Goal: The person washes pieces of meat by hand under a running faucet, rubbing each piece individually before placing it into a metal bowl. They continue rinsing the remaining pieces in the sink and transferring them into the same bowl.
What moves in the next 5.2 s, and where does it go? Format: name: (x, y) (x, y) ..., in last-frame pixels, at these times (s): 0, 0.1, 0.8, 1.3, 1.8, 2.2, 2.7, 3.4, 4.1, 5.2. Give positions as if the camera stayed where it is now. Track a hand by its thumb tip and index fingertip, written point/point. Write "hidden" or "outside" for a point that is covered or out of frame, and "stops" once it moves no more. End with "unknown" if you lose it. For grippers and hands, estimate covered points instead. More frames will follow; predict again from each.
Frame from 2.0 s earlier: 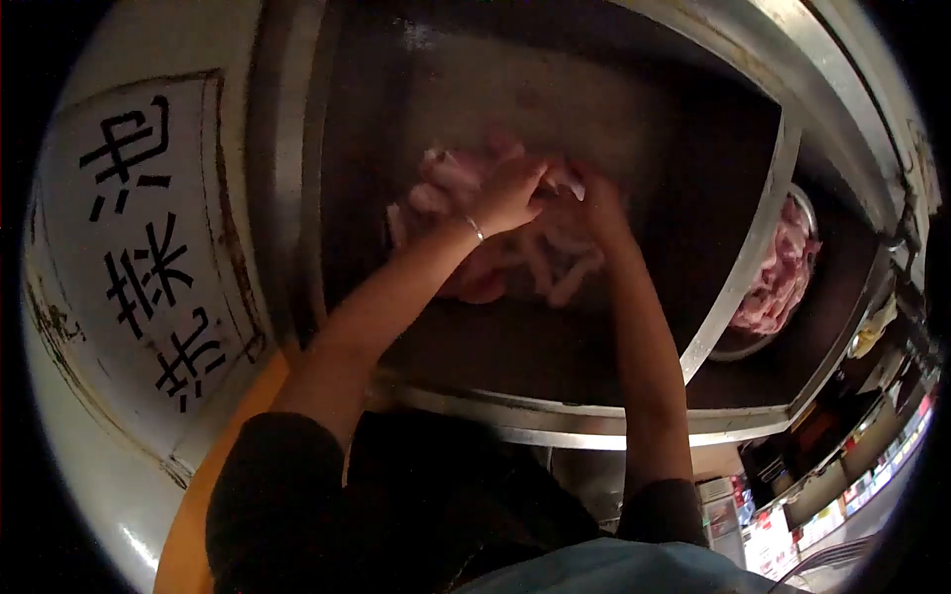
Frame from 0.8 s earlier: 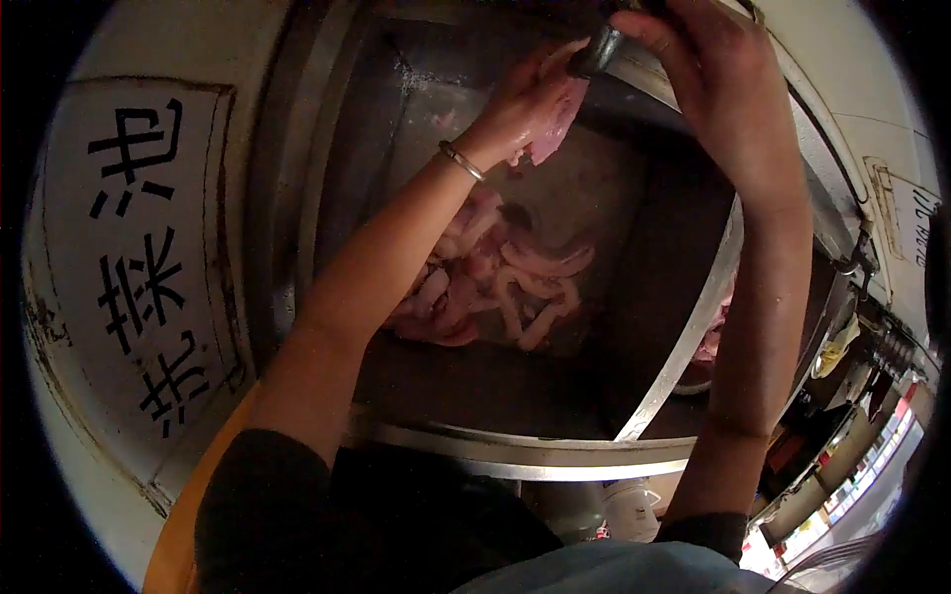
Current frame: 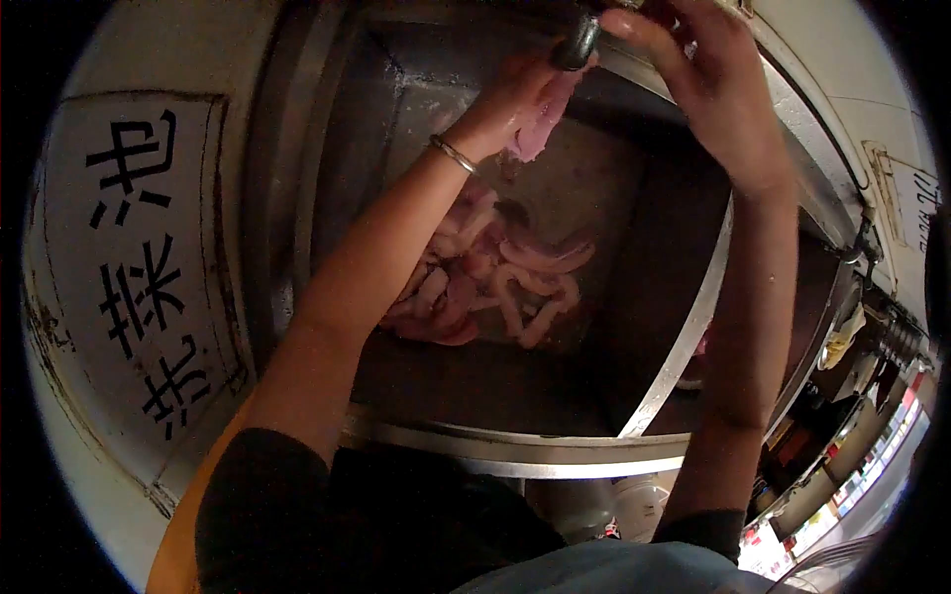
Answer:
long pork strip: (544, 113) (539, 113) (529, 134) (512, 133) (543, 56) (541, 73) (516, 72) (504, 115) hidden hidden
metal faucet handle: (636, 4) outside outside outside outside outside outside outside outside outside
left hand: (562, 61)/(588, 67) (548, 56)/(573, 57) (496, 79)/(513, 83) (489, 62)/(505, 57) (505, 57)/(530, 61) (510, 54)/(536, 54) (474, 54)/(499, 54) (484, 78)/(508, 70) unknown
right hand: outside (661, 33)/(652, 6) (508, 34)/(517, 17) (499, 54)/(519, 33) (550, 44)/(561, 34) (570, 61)/(575, 56) (547, 88)/(541, 73) (624, 52)/(620, 39) (583, 26)/(594, 0) (574, 21)/(599, 18)

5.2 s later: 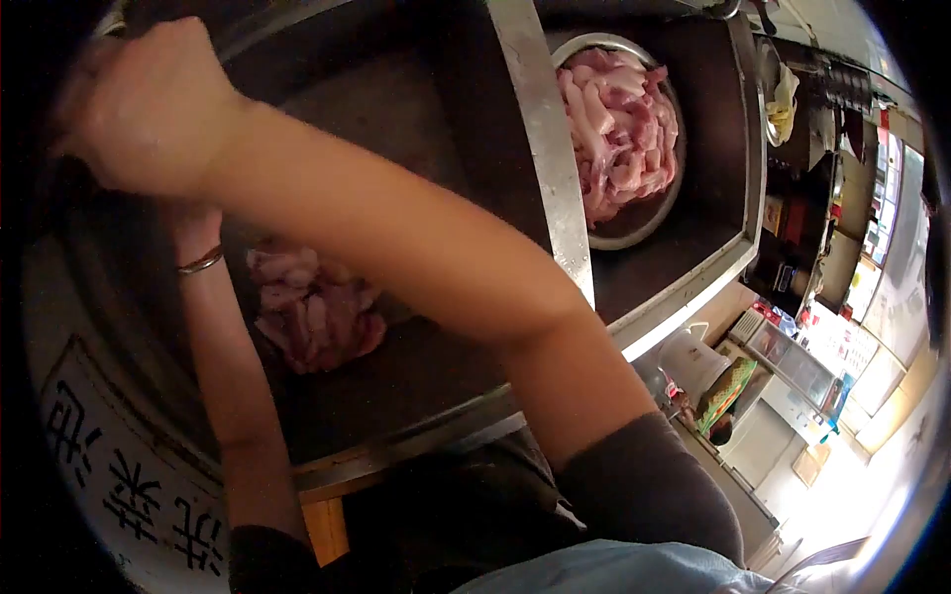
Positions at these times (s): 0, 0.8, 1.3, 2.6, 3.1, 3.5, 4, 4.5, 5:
long pork strip: hidden (207, 142) (208, 134) (194, 161) (214, 131) (203, 96) (198, 98) (202, 118) (222, 33)
right hand: (79, 157)/(98, 115) (86, 142)/(85, 97) (197, 128)/(204, 95) (172, 117)/(172, 90) (184, 83)/(192, 84) (183, 31)/(181, 34) (197, 6)/(192, 12) (191, 73)/(189, 61) outside

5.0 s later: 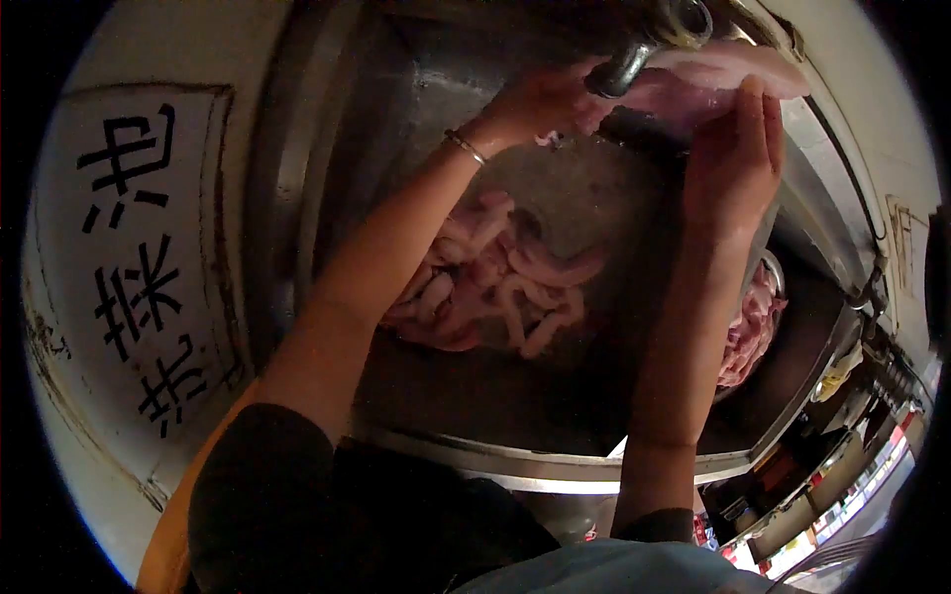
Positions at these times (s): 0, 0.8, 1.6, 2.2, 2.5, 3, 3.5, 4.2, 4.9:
long pork strip: (676, 86) (585, 112) (710, 105) (602, 110) (691, 78) (734, 96) (565, 108) (542, 139) (531, 132)
left hand: (596, 119)/(603, 82) (595, 91)/(591, 81) (544, 113)/(542, 114) (591, 83)/(599, 68) (610, 111)/(613, 104) (525, 98)/(527, 115) (541, 72)/(571, 88) (538, 93)/(547, 93) (499, 64)/(518, 69)
right hand: (758, 84)/(744, 63) (611, 93)/(604, 89) (836, 130)/(820, 95) (645, 85)/(632, 69) (779, 88)/(760, 57) (879, 163)/(858, 106) (588, 83)/(578, 84) (553, 83)/(561, 60) (552, 98)/(544, 83)

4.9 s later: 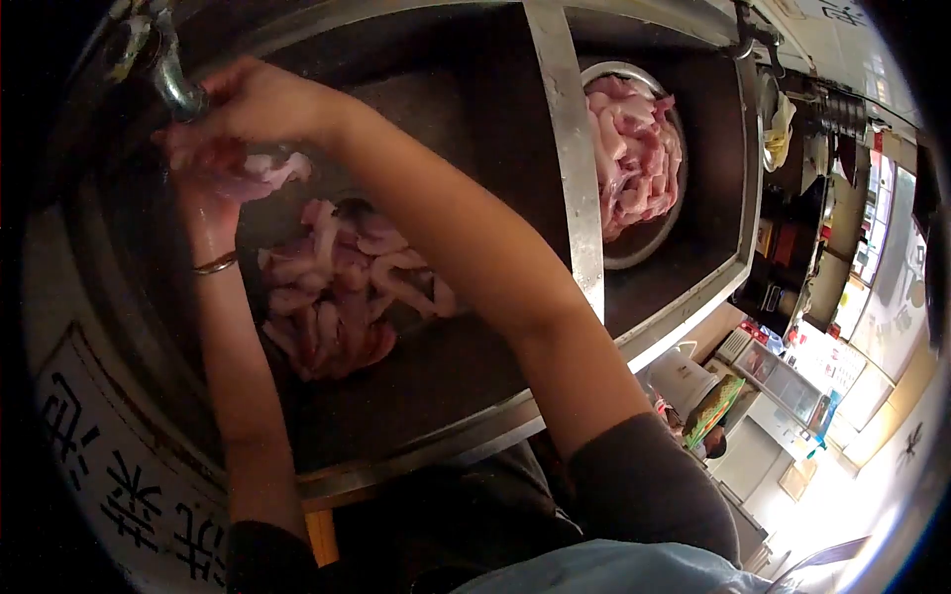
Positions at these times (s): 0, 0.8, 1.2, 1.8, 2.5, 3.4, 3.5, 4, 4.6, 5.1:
long pork strip: (230, 166) (233, 183) (237, 134) (244, 137) (234, 80) (263, 146) (282, 121) (306, 90) (276, 121) (226, 101)
left hand: (181, 139)/(204, 122) (162, 134)/(224, 91) (209, 101)/(245, 83) (223, 106)/(250, 103) (248, 98)/(263, 116) (246, 103)/(259, 92) (247, 108)/(249, 93) (226, 114)/(238, 137) (249, 94)/(260, 95) (235, 129)/(250, 125)
right hand: (190, 147)/(187, 137) (191, 126)/(190, 109) (208, 97)/(203, 86) (219, 98)/(245, 64) outside (262, 133)/(268, 120) (272, 98)/(270, 100) (309, 41)/(308, 35) (249, 105)/(255, 94) outside

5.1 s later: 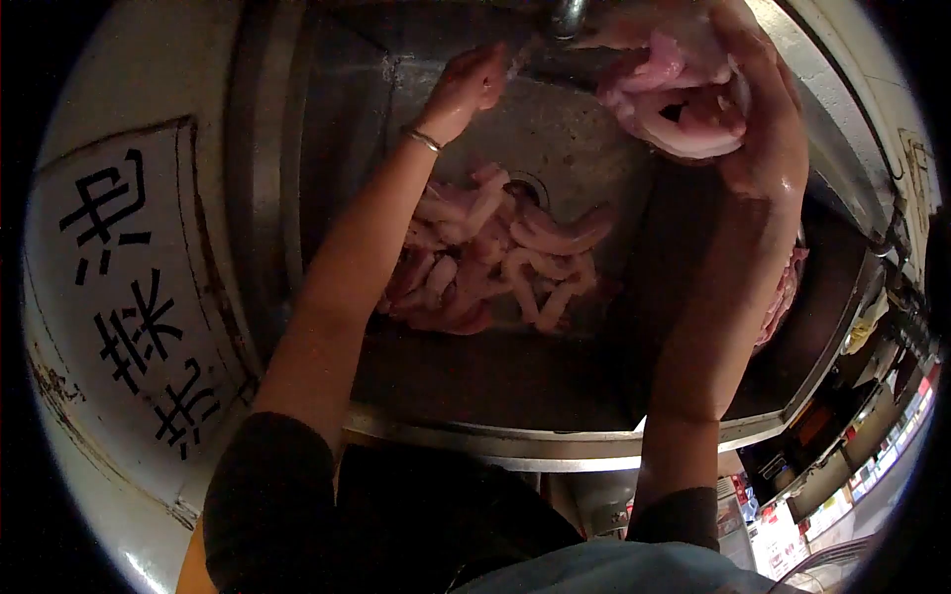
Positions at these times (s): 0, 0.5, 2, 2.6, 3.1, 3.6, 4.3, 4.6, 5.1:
long pork strip: (672, 86) (579, 88) (813, 273) (768, 301) stops
small pork scrap: hidden hidden (448, 104) (535, 56) (504, 52) (503, 45) (508, 47) (493, 67) hidden
left hand: (496, 62)/(511, 69) (524, 53)/(524, 52) (446, 105)/(446, 91) (530, 60)/(542, 56) (489, 67)/(504, 55) (490, 49)/(496, 47) (463, 45)/(481, 38) (499, 140)/(494, 131) (489, 172)/(486, 155)
right hand: (748, 26)/(723, 10) (598, 28)/(587, 14) (835, 266)/(824, 234) (589, 93)/(609, 63) (510, 46)/(516, 39) (523, 64)/(530, 42) (533, 57)/(532, 39) (516, 32)/(489, 22) (790, 305)/(797, 292)

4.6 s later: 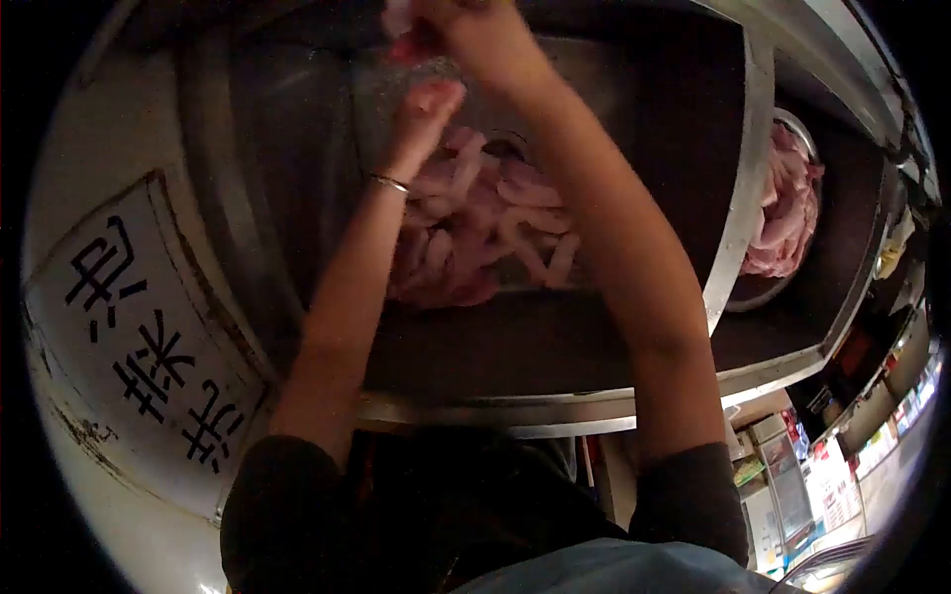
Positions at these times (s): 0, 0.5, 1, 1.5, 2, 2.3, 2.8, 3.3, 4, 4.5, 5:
fatty pork strip: (431, 178) (445, 169) (433, 140) (412, 68) (425, 64) (441, 83) (434, 71) (439, 78) (442, 58) (452, 27) outside
left hand: (459, 98)/(453, 91) (463, 133)/(456, 117) (453, 103)/(443, 105) outside (412, 56)/(450, 67) (442, 106)/(449, 83) (365, 33)/(380, 15) (359, 42)/(373, 27) (395, 15)/(426, 8) outside/(466, 6) (496, 20)/(469, 13)
right hand: outside (810, 222)/(816, 206) (519, 115)/(522, 95) (412, 22)/(416, 5) (386, 10)/outside (381, 25)/outside (426, 31)/(436, 19) (411, 5)/outside (414, 27)/(412, 19) outside outside

